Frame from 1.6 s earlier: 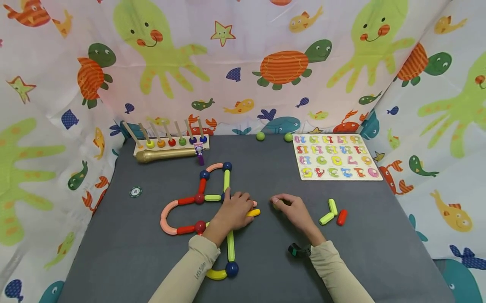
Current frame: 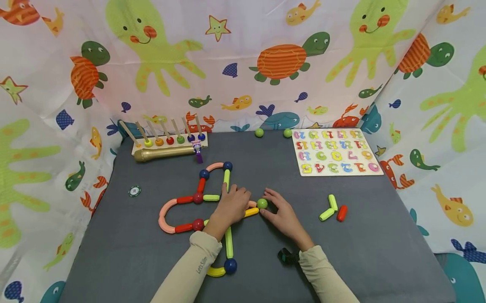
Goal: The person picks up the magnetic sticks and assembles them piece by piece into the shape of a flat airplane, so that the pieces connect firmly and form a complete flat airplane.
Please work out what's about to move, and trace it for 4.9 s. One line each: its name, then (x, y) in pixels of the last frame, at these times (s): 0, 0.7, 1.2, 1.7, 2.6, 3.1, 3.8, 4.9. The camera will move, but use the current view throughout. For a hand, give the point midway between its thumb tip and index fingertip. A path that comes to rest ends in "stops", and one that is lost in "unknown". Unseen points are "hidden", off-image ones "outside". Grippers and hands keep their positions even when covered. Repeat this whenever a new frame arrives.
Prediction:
left hand: (251, 200) (249, 211) (247, 209) (198, 216) (180, 253) (181, 255) (179, 252) (229, 223)

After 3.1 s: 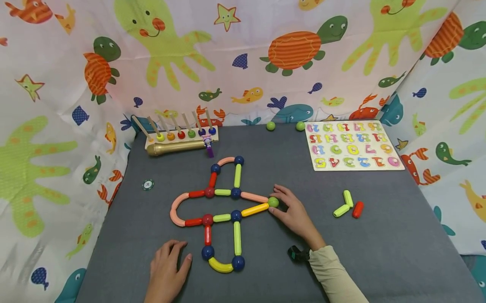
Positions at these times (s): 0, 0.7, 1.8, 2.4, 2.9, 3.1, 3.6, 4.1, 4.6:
left hand: (192, 248) (191, 245) (239, 218) (234, 214) (203, 201) (193, 196) (183, 201) (182, 205) (177, 211)
right hand: (270, 201) (271, 201) (270, 196) (272, 195) (282, 192) (289, 197) (282, 198) (282, 193) (293, 163)

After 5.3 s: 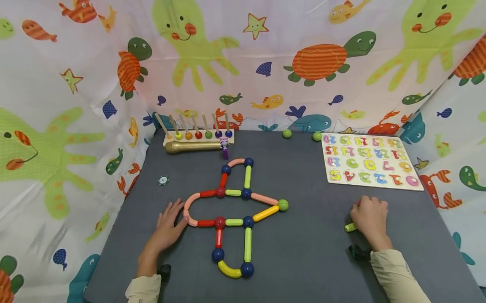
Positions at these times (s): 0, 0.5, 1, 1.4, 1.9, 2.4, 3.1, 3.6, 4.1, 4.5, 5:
short lime green magnetic stick: (359, 210) (357, 208) (319, 195) (297, 191) (291, 196) stops
short lime green magnetic stick: (350, 227) (350, 227) (325, 212) (333, 214) (333, 214) (326, 214) (295, 208) stops
right hand: (358, 207) (356, 211) (323, 189) (301, 186) (299, 190) (326, 214) (294, 209) (294, 205) (308, 191) (302, 160) (282, 142)

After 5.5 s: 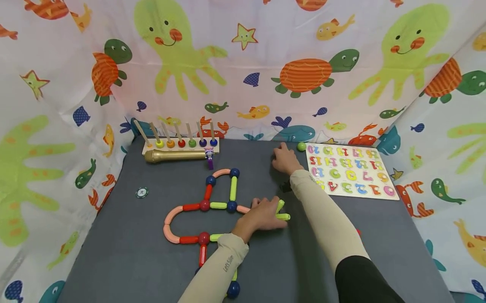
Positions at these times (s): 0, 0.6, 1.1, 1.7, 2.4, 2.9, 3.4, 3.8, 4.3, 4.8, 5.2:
green magnetic ball: (282, 159) (293, 184) (288, 200) (295, 202) stops
green magnetic ball: (301, 146) (301, 146) (301, 146) (301, 146) (293, 142) (279, 146) (295, 157) (305, 193) (298, 216) (300, 218) (306, 225)
right hand: (276, 158) (287, 182) (282, 193) (292, 169) (297, 151) (277, 151) (292, 157) (302, 191) (292, 213) (300, 213) (315, 211)

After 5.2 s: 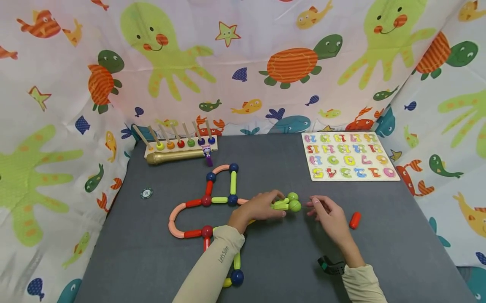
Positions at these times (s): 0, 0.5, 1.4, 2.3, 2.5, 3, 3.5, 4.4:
green magnetic ball: (292, 197) (292, 197) (287, 187) (290, 195) stops
short red magnetic stick: (355, 220) (355, 220) (355, 220) (355, 220) (355, 220) (355, 220) (337, 213) (307, 202)
right hand: (312, 198) (301, 195) (286, 188) (286, 186) (286, 187) (296, 189) (344, 203) (311, 200)

